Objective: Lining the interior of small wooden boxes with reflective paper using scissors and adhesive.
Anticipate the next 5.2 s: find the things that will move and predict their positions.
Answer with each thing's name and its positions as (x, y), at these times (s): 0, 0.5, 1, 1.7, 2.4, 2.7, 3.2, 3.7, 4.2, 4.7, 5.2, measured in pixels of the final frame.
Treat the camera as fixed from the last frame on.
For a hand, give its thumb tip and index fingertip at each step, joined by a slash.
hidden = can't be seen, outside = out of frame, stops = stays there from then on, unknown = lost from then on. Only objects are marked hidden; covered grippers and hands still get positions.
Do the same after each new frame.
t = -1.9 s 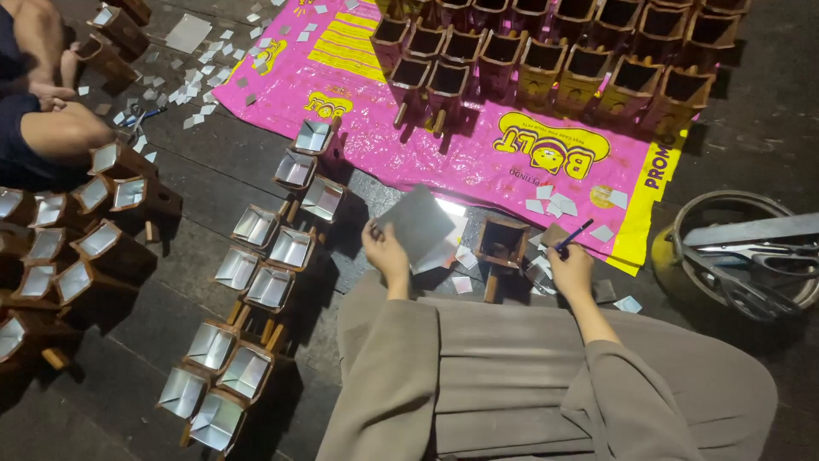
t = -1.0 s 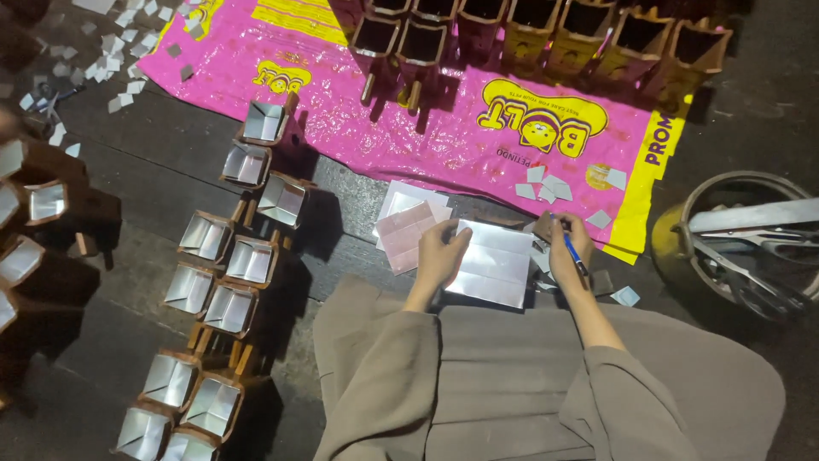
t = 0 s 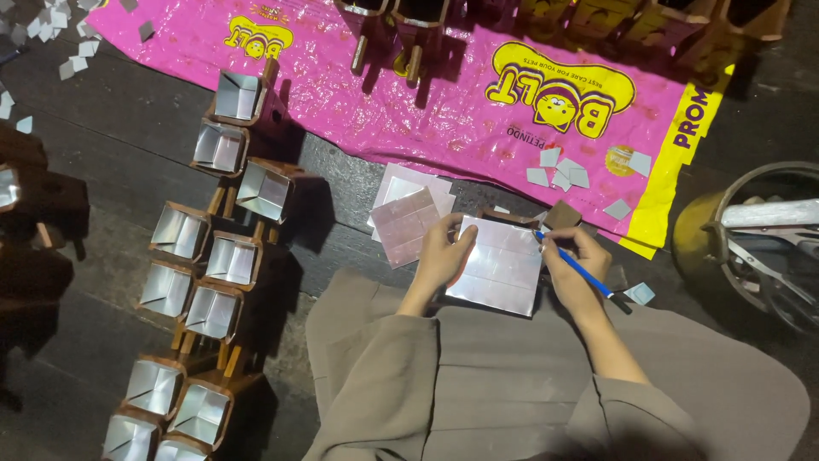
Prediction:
blue pen: (582, 271) (578, 276) (581, 275) (554, 261) (525, 271) (530, 268) (539, 274) (541, 287) (547, 287) (555, 282) (590, 258)
unlined wooden box with peg: (505, 222) (505, 222) (505, 222) (505, 222) (505, 222) (505, 222) (505, 222) (505, 222) (505, 222) (505, 222) (464, 229)
left hand: (473, 231)/(468, 222) (473, 234)/(470, 226) (469, 235)/(466, 226) (470, 234)/(466, 225) (471, 235)/(469, 225) (470, 235)/(469, 226) (470, 237)/(470, 226) (470, 236)/(469, 227) (470, 241)/(471, 230) (469, 245)/(482, 213) (456, 261)/(445, 239)
right hand: (548, 244)/(547, 238) (544, 247)/(545, 248) (545, 248)/(545, 249) (528, 252)/(532, 246) (511, 260)/(498, 248) (514, 259)/(501, 250) (532, 263)/(519, 264) (524, 278)/(514, 280) (528, 282)/(519, 284) (541, 280)/(528, 278) (566, 239)/(556, 237)

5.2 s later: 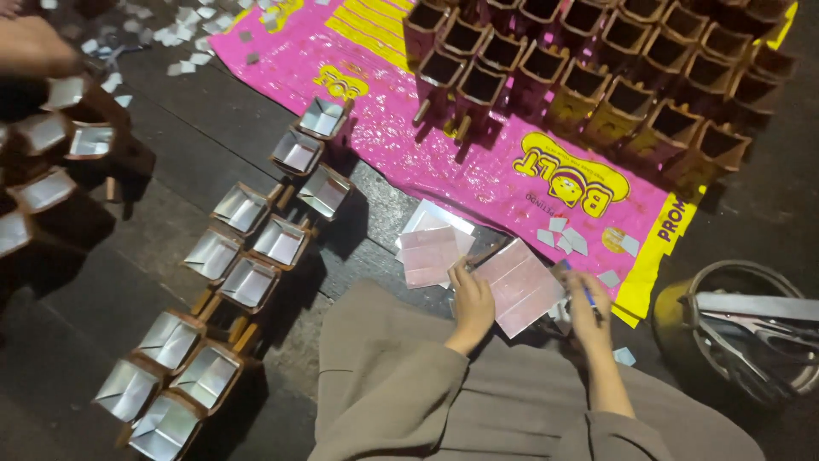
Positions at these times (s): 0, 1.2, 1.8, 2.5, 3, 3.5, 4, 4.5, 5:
square reflective paper sheet: (517, 287) (549, 294) (512, 294) (501, 303) stops
blue pen: (589, 297) (621, 293) (564, 278) (569, 284) (569, 298) (558, 301) (562, 297) (551, 301) (526, 296)
unlined wooden box with peg: (486, 257) (505, 267) stops
right hand: (571, 278)/(562, 276) (592, 270)/(589, 271) (541, 274)/(549, 262) (551, 272)/(547, 277) (545, 273)/(547, 268) (537, 284)/(535, 280) (537, 284)/(536, 282) (527, 281)/(524, 279) (508, 282)/(502, 277)

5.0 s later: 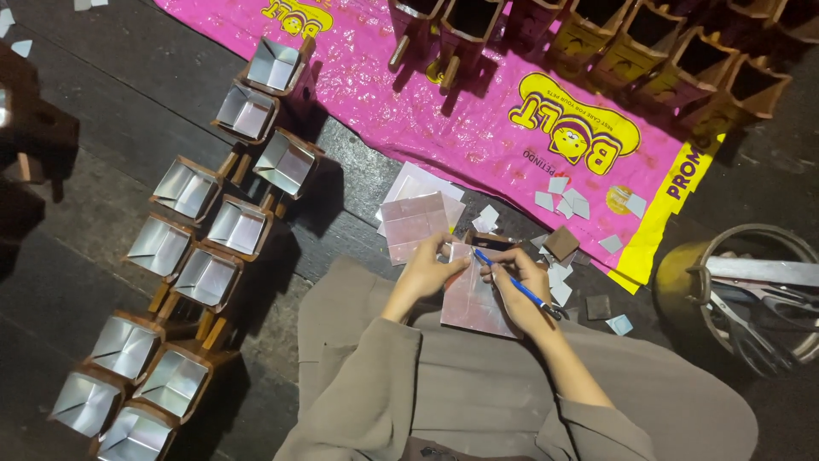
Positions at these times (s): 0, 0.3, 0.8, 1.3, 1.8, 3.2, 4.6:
square reflective paper sheet: (484, 291) (486, 288) (484, 290) (478, 297) (522, 303) (491, 307) (494, 310)
blue pen: (517, 284) (518, 279) (521, 278) (565, 342) (593, 359) (551, 297) (554, 320)
unlined wooden box with peg: (490, 242) (490, 242) (490, 242) (490, 242) (469, 284) (493, 279) (493, 279)
left hand: (467, 263)/(459, 245) (469, 263)/(462, 243) (465, 260)/(458, 241) (464, 265)/(457, 217) (460, 273)/(448, 256) (461, 293)/(457, 265) (469, 294)/(463, 268)
right hand: (496, 268)/(489, 262) (500, 267)/(493, 265) (497, 262)/(492, 260) (545, 321)/(540, 327) (576, 325)/(572, 326) (531, 277)/(528, 277) (532, 299)/(536, 294)

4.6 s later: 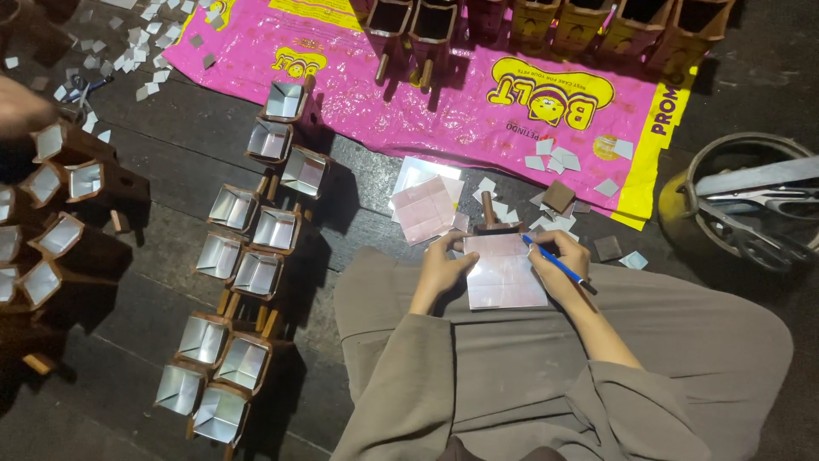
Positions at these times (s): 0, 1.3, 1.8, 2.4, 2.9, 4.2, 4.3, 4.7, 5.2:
square reflective paper sheet: (504, 270) (490, 278) (491, 277) (494, 273) (494, 237) (513, 262) (500, 272) (488, 276) (491, 278)
blue pen: (558, 264) (515, 268) (517, 264) (564, 265) (591, 265) (579, 254) (560, 259) (546, 269) (561, 265)
unlined wooden box with peg: (496, 229) (496, 229) (496, 229) (496, 229) (462, 267) (469, 252) (490, 234) stops
left hand: (478, 259)/(470, 239) (466, 262)/(460, 242) (466, 261)/(461, 242) (464, 259)/(454, 242) (463, 245)/(441, 230) (455, 238)/(458, 243) (460, 244)/(458, 245) (459, 266)/(448, 248) (464, 270)/(454, 249)
right hand: (533, 249)/(535, 243) (490, 257)/(488, 255) (490, 257)/(488, 256) (538, 234)/(527, 241) (550, 245)/(544, 235) (554, 228)/(548, 233) (529, 238)/(529, 239) (517, 245)/(517, 246) (554, 234)/(548, 222)

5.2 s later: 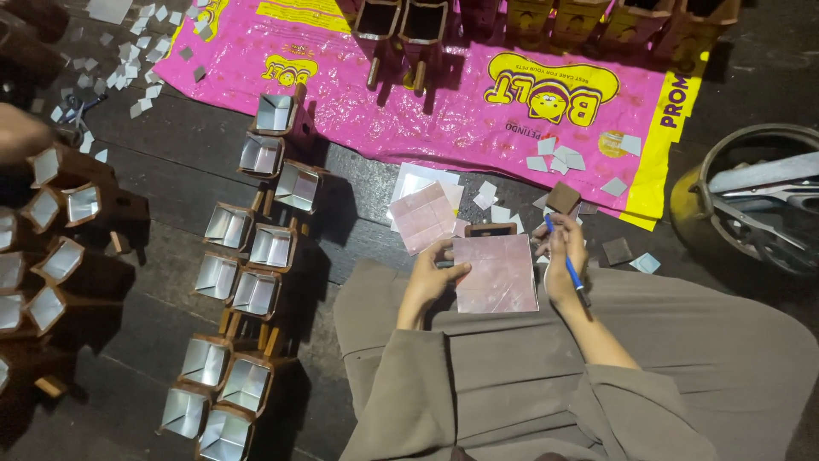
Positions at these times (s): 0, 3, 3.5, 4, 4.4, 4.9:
blue pen: (567, 261) hidden hidden hidden (591, 293) (528, 270)

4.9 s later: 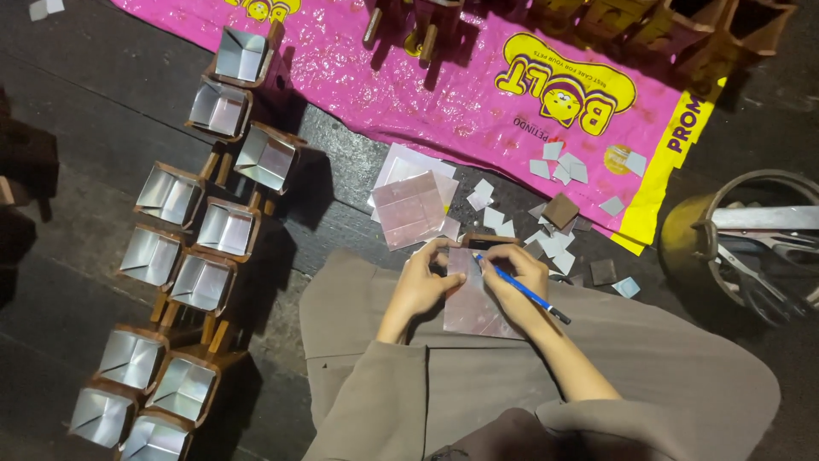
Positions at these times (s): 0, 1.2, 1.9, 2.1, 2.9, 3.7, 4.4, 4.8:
square reflective paper sheet: (481, 295) (489, 297) (476, 308) (456, 298) (445, 313) (451, 187) (443, 146) (434, 150)
blue pen: (521, 288) (610, 251) stops
black-handled scissors: hidden hidden (545, 292) (543, 289) (573, 318) (589, 233) (500, 234) (503, 231)
left hand: (460, 282)/(456, 249) (463, 282)/(452, 257) (445, 295)/(437, 286) (425, 303)/(401, 279) (466, 347)/(459, 332) (467, 227)/(470, 235) (456, 190)/(462, 183) (442, 188)/(453, 181)
right hand: (484, 263)/(484, 262) (596, 253)/(651, 254) (550, 312)/(555, 299) (547, 315)/(552, 301) (554, 324)/(597, 300) (576, 246)/(592, 204) (505, 259)/(503, 225) (510, 252)/(501, 220)

